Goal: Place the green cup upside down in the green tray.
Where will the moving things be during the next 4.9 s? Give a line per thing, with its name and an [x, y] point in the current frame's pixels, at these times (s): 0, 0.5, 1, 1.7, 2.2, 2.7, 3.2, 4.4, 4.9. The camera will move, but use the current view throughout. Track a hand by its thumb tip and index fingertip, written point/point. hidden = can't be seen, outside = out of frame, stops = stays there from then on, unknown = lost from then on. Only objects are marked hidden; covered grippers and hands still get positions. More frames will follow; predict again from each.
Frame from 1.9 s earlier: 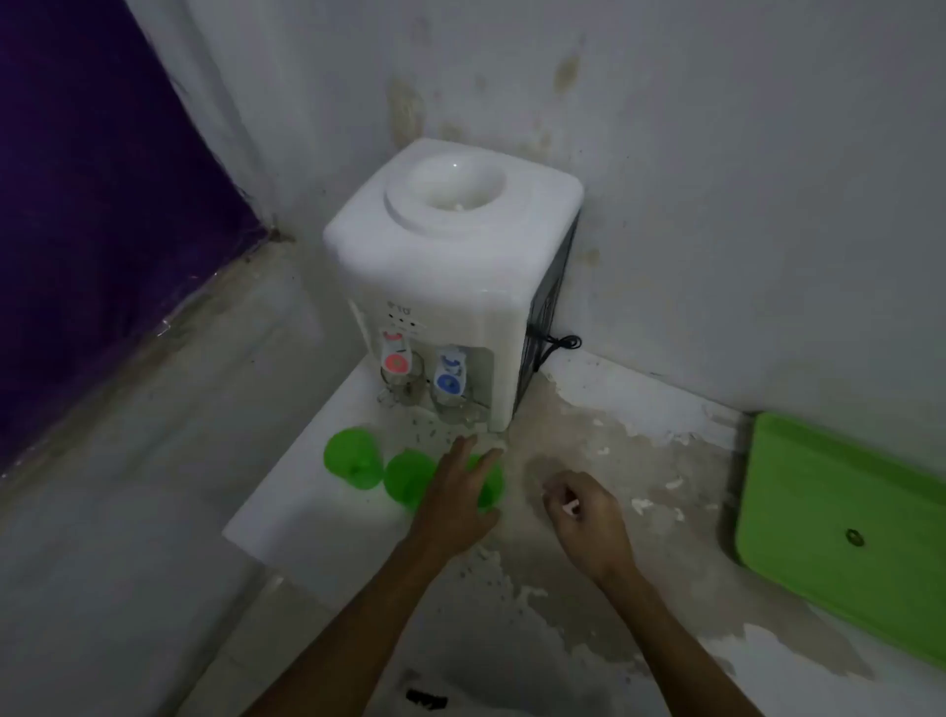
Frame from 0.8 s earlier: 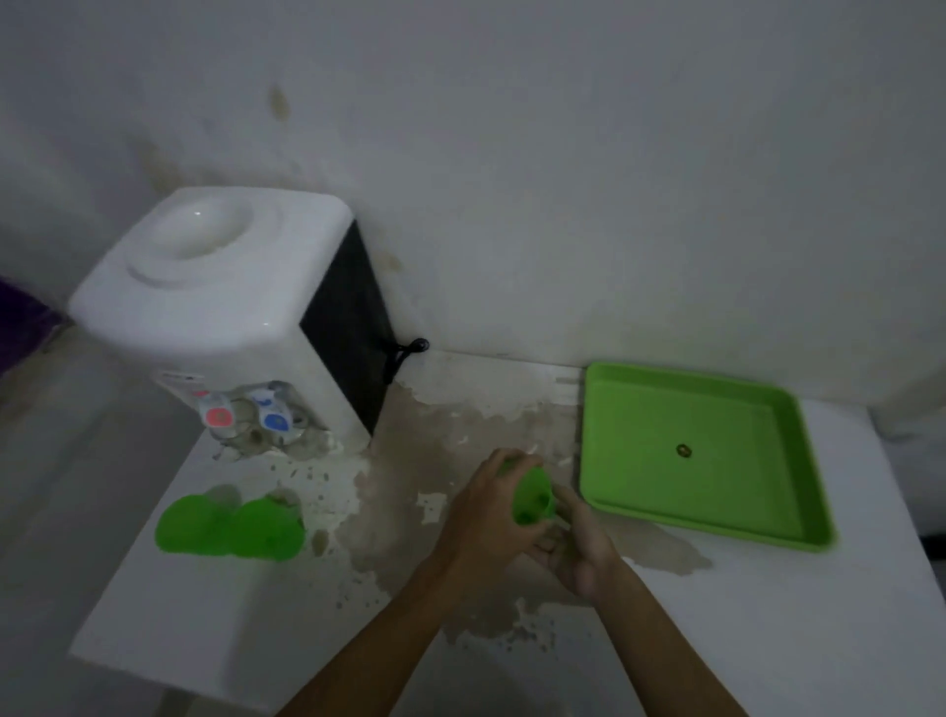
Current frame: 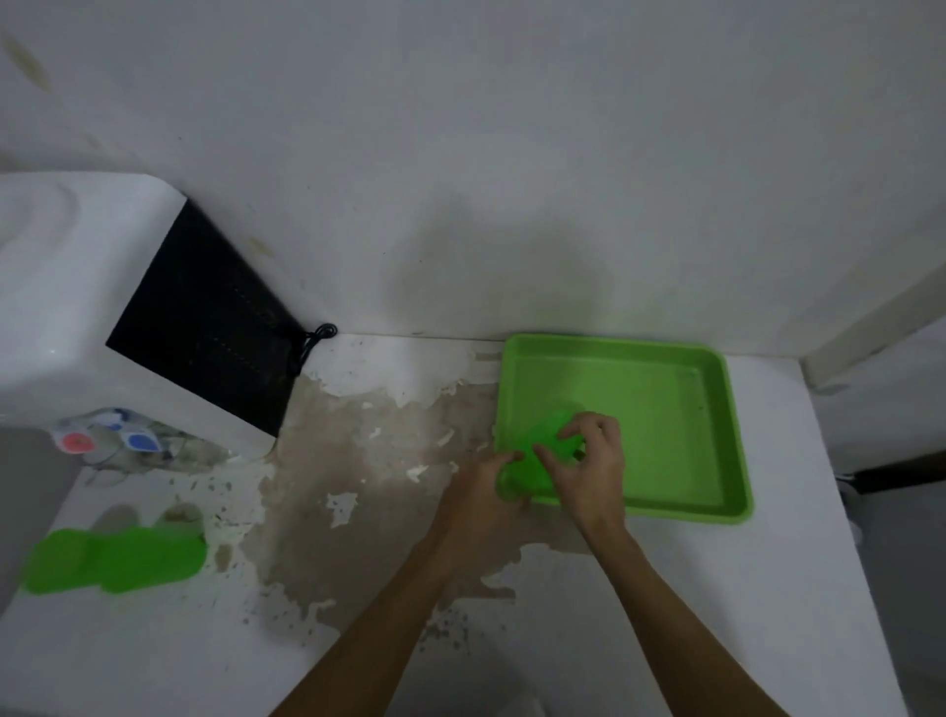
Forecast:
green plastic cup: [152, 557] [152, 557] [152, 557] [155, 553] [223, 530] [415, 532] [603, 504] [607, 463] [607, 463]
left hand: [531, 498]/[533, 460] [520, 508]/[531, 472] [384, 541]/[387, 530] [158, 592]/[133, 531] [216, 556]/[190, 496] [410, 580]/[382, 523] [520, 527]/[524, 525] [493, 512]/[499, 505] [285, 567]/[286, 561]
right hand: [538, 452]/[562, 442] [525, 478]/[538, 466] [414, 496]/[413, 495] [205, 549]/[199, 552] [264, 526]/[261, 530] [436, 508]/[433, 509] [590, 499]/[633, 478] [575, 488]/[576, 487] [331, 533]/[321, 536]

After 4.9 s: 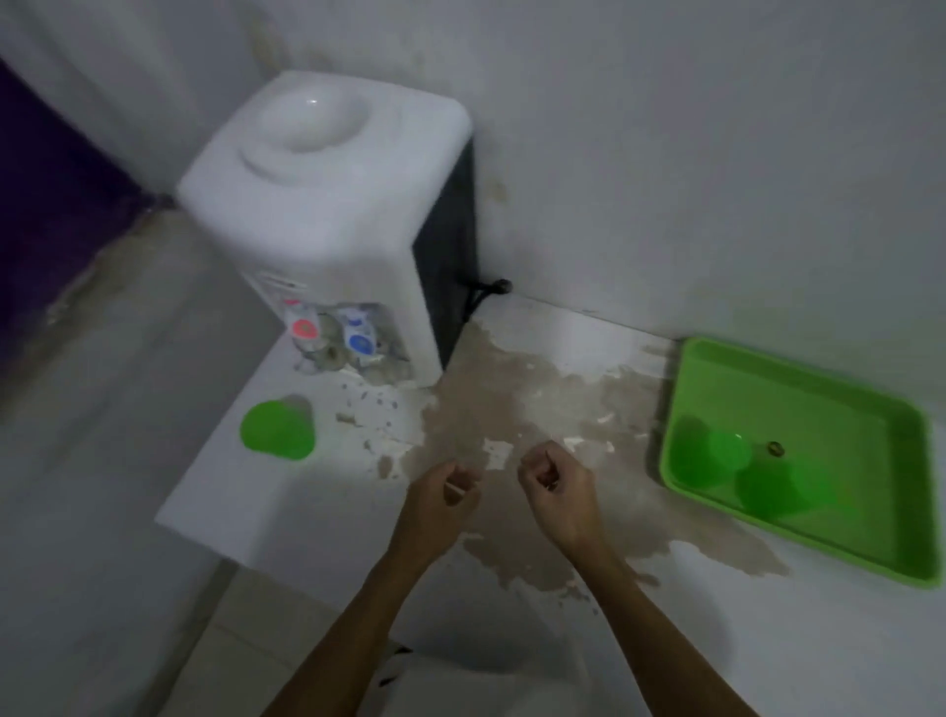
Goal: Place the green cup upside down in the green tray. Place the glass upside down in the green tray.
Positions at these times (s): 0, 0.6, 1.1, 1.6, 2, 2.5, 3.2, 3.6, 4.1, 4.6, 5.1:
green plastic cup: [278, 429] [281, 428] [305, 430] [461, 443] [607, 514] [794, 552] [858, 510] [857, 513] [867, 519] stops
left hand: [474, 491]/[475, 486] [294, 447]/[269, 406] [308, 448]/[292, 399] [465, 466]/[457, 405] [638, 549]/[643, 484] [779, 543]/[781, 522] [770, 485]/[775, 469] [765, 485]/[771, 469] [673, 482]/[692, 476] [438, 437]/[438, 427] [387, 366]/[346, 328]
right hand: [527, 473]/[524, 472] [359, 440]/[351, 444] [381, 443]/[371, 449] [495, 447]/[483, 454] [629, 487]/[597, 494] [838, 539]/[866, 543] [860, 514]/[897, 502] [871, 515]/[904, 509] [796, 495]/[799, 493] [507, 428]/[506, 423] [431, 416]/[427, 410]

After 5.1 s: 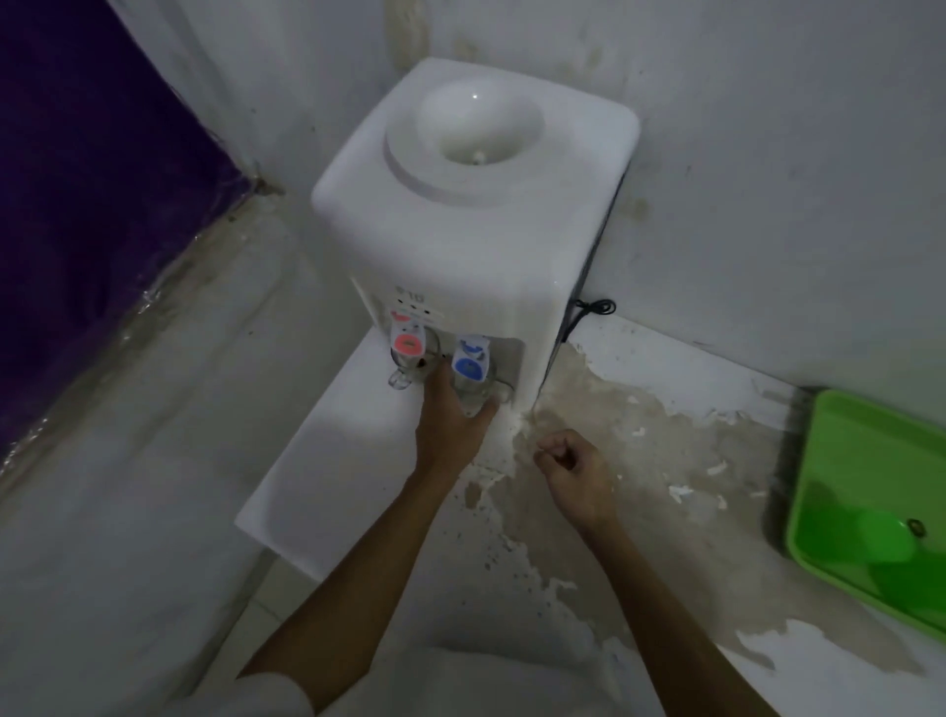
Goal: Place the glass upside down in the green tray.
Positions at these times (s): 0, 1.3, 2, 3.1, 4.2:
clear glass mug: [475, 390] [710, 507] [941, 480] [897, 476] hidden
left hand: [499, 396]/[456, 348] [766, 555]/[744, 475] outside [838, 469]/[846, 461] [432, 387]/[384, 364]
right hand: [541, 455]/[540, 450] [751, 505]/[700, 495] outside [905, 465]/[940, 453] [500, 432]/[496, 431]

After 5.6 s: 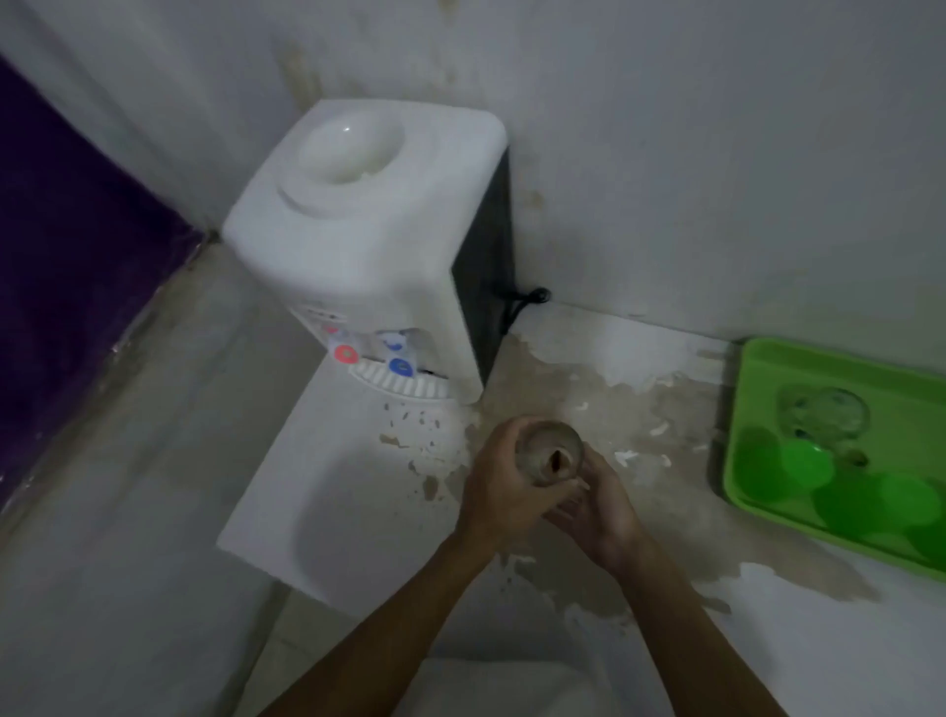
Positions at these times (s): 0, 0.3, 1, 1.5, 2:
clear glass mug: [548, 454] [697, 484] outside outside outside
left hand: [579, 482]/[547, 422] [719, 517]/[696, 443] [889, 452]/[894, 440] [873, 436]/[877, 420] [868, 457]/[864, 414]
right hand: [579, 446]/[545, 457] [706, 464]/[657, 463] outside outside [910, 459]/[932, 420]

